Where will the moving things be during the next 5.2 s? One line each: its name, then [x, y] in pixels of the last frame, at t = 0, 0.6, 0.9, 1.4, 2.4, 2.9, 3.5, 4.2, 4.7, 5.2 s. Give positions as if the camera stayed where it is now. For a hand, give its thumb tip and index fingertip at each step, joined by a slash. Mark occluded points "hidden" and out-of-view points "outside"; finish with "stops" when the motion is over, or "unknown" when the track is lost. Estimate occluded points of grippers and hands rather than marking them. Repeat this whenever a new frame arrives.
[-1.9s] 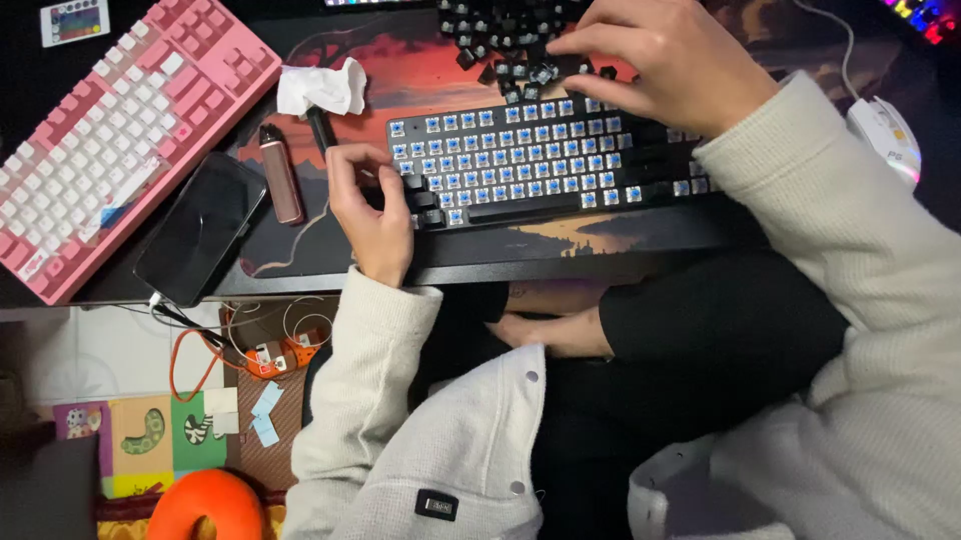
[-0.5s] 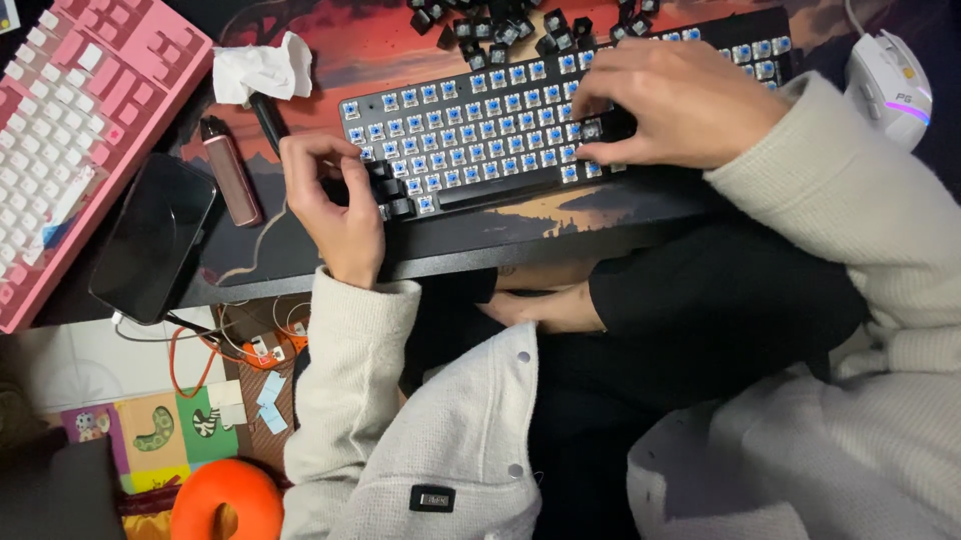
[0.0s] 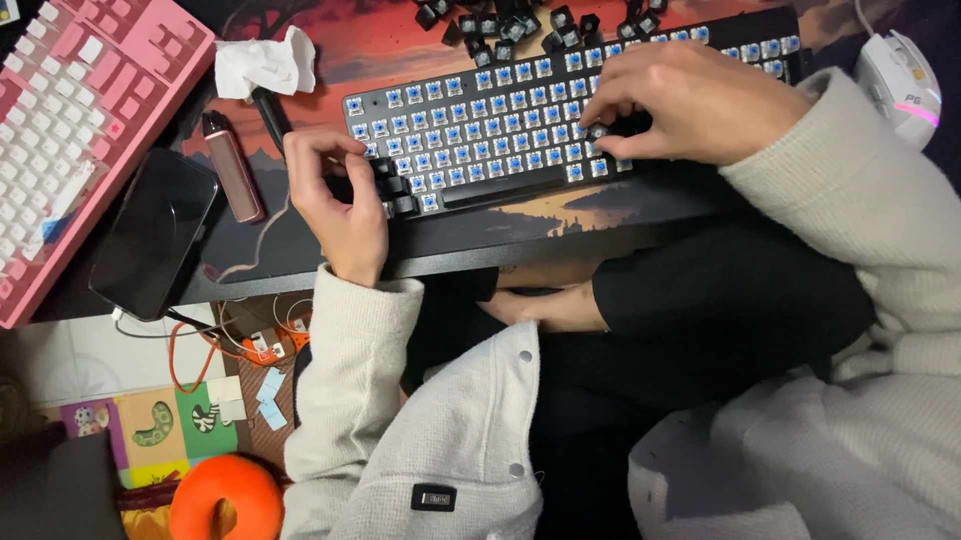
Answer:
black keycap: [598, 132] [604, 126] [600, 127] [610, 105] [599, 121] stops
black keycap: hidden hidden hidden hidden hidden hidden hidden [552, 34] [442, 94] [418, 117]
right hand: [602, 146]/[593, 124] [605, 126]/[599, 112] [604, 140]/[589, 117] [607, 124]/[581, 78] [608, 128]/[592, 104] [610, 125]/[601, 101] [603, 121]/[606, 108] [558, 41]/[549, 28] [435, 115]/[439, 86] [420, 128]/[425, 103]

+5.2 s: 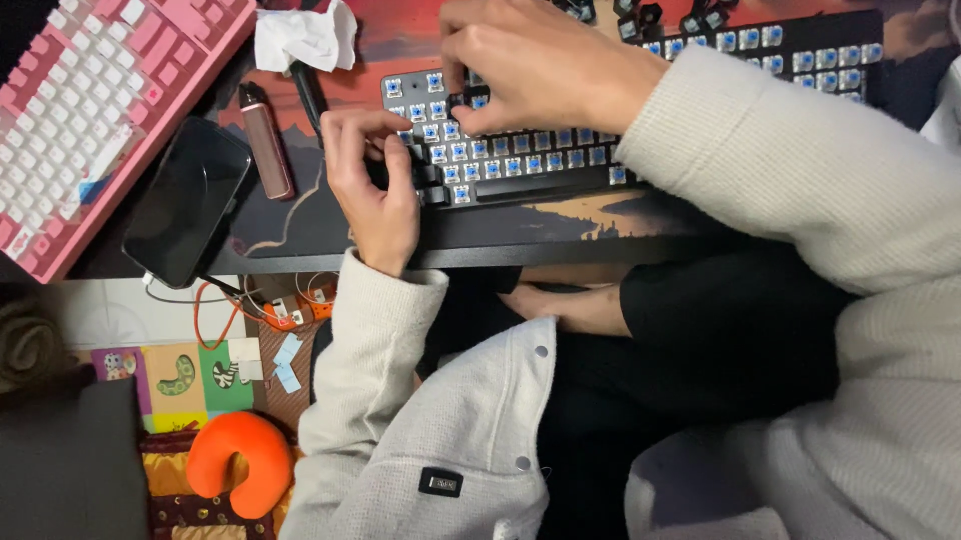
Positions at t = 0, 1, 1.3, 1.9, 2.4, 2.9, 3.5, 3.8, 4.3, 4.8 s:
black keycap: hidden [624, 5] outside [712, 16] [647, 42] [630, 79] stops
right hand: [461, 115]/[468, 90] [626, 27]/[627, 4] [634, 4]/outside [687, 21]/outside [644, 59]/[641, 33] [646, 90]/[632, 54] [670, 24]/[679, 2] [651, 18]/[691, 0] [636, 3]/outside outside

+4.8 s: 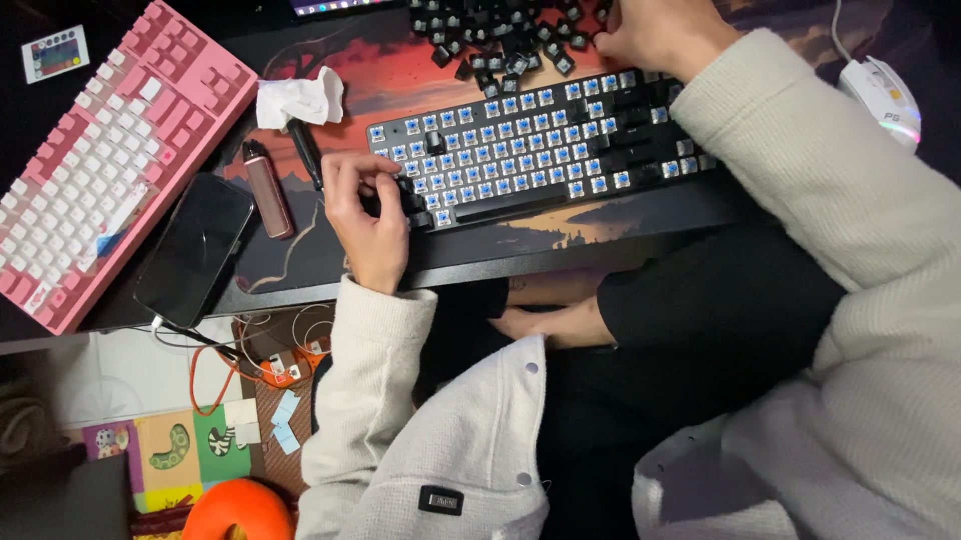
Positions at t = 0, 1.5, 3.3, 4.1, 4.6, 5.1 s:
black keycap: [604, 15] [457, 175] stops
black keycap: hidden hidden [424, 64] [463, 193] [480, 187] [484, 192]
right hand: [594, 42]/[613, 37] [464, 177]/[456, 167] [433, 92]/[428, 77] [481, 197]/[460, 194] [495, 198]/[479, 190] [519, 192]/[493, 190]

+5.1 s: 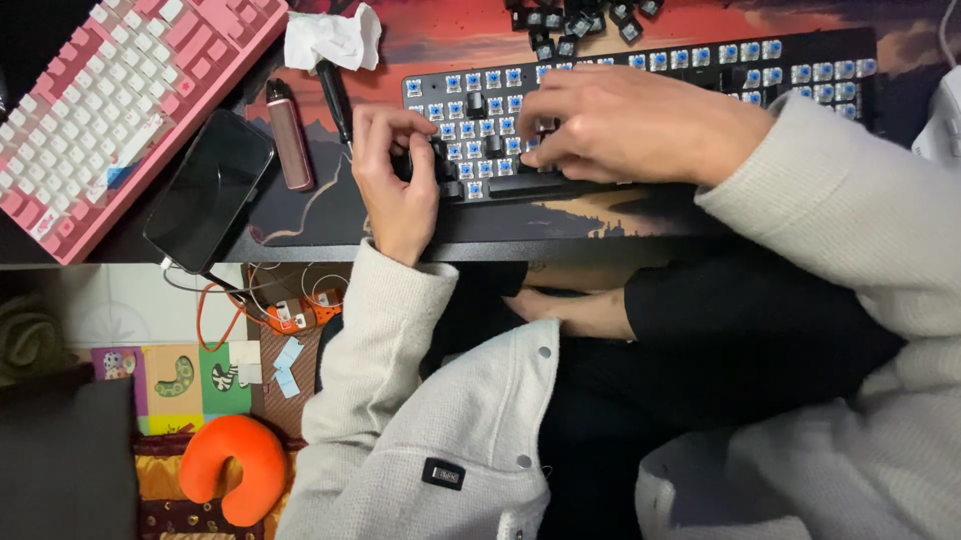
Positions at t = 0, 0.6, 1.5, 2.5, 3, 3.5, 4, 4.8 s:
black keycap: hidden [541, 26] [579, 89] [543, 118] [534, 101] [488, 117] stops
left hand: [412, 134]/[429, 136] [408, 159]/[441, 161] [383, 127]/[427, 132] [402, 126]/[432, 142] [404, 124]/[434, 144] [436, 133]/[449, 139] [454, 138]/[474, 127] [451, 139]/[465, 134]
right hand: [564, 169]/[535, 163] [538, 42]/[538, 10] [592, 98]/[547, 77] [537, 117]/[534, 123] [541, 105]/[496, 73] [490, 132]/[483, 104] [493, 143]/[495, 126] outside

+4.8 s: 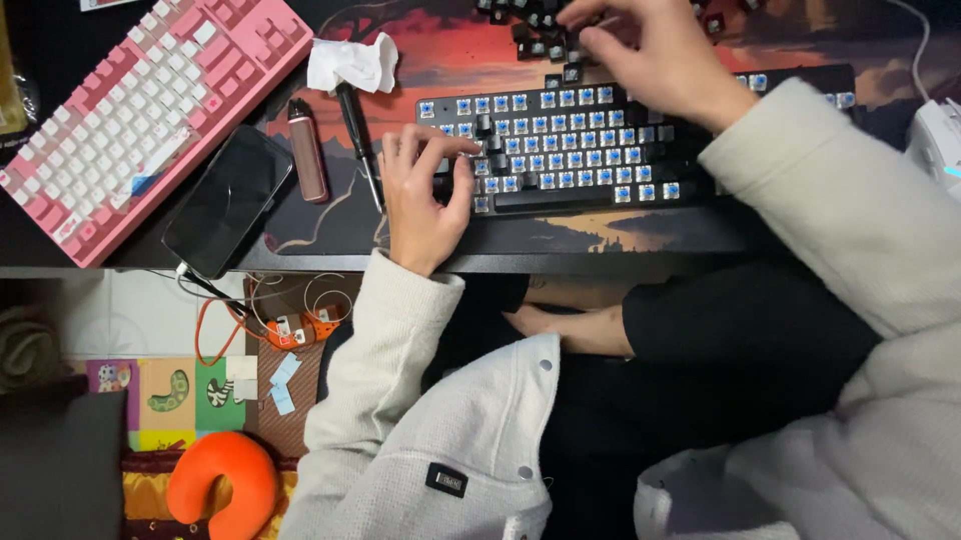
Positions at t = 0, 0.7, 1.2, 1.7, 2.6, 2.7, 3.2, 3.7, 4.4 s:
black keycap: [574, 39] [573, 53] [722, 76] [842, 95] hidden hidden hidden hidden hidden
black keycap: hidden hidden hidden hidden hidden [714, 6] [774, 35] [783, 96] [748, 184]
left hand: [461, 157]/[474, 154] [462, 158]/[474, 158] [478, 164]/[496, 145] stops
right hand: [583, 31]/[563, 17] [585, 46]/[560, 38] unknown

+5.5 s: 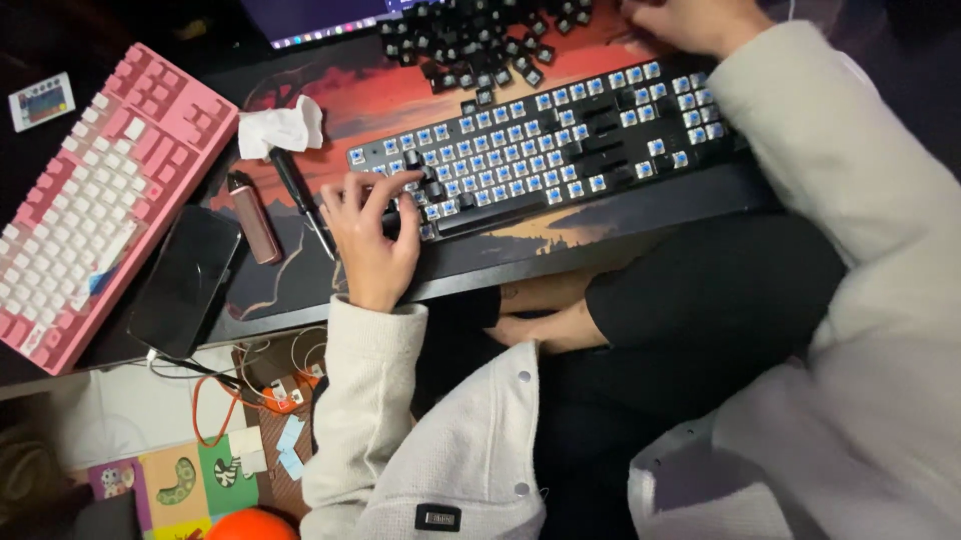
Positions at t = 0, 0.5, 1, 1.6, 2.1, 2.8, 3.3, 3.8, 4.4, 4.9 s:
black keycap: hidden [649, 45] [661, 89] [595, 184] stops
black keycap: hidden hidden hidden hidden hidden hidden [526, 67] [517, 75] [575, 71] [725, 110]
right hand: [625, 1]/[635, 30] [666, 55]/[636, 28] [671, 108]/[659, 78] [607, 187]/[609, 181] [611, 196]/[605, 180] [616, 228]/[625, 190] [527, 85]/[536, 64] [531, 64]/[501, 69] [581, 77]/[551, 64] [718, 113]/[722, 105]

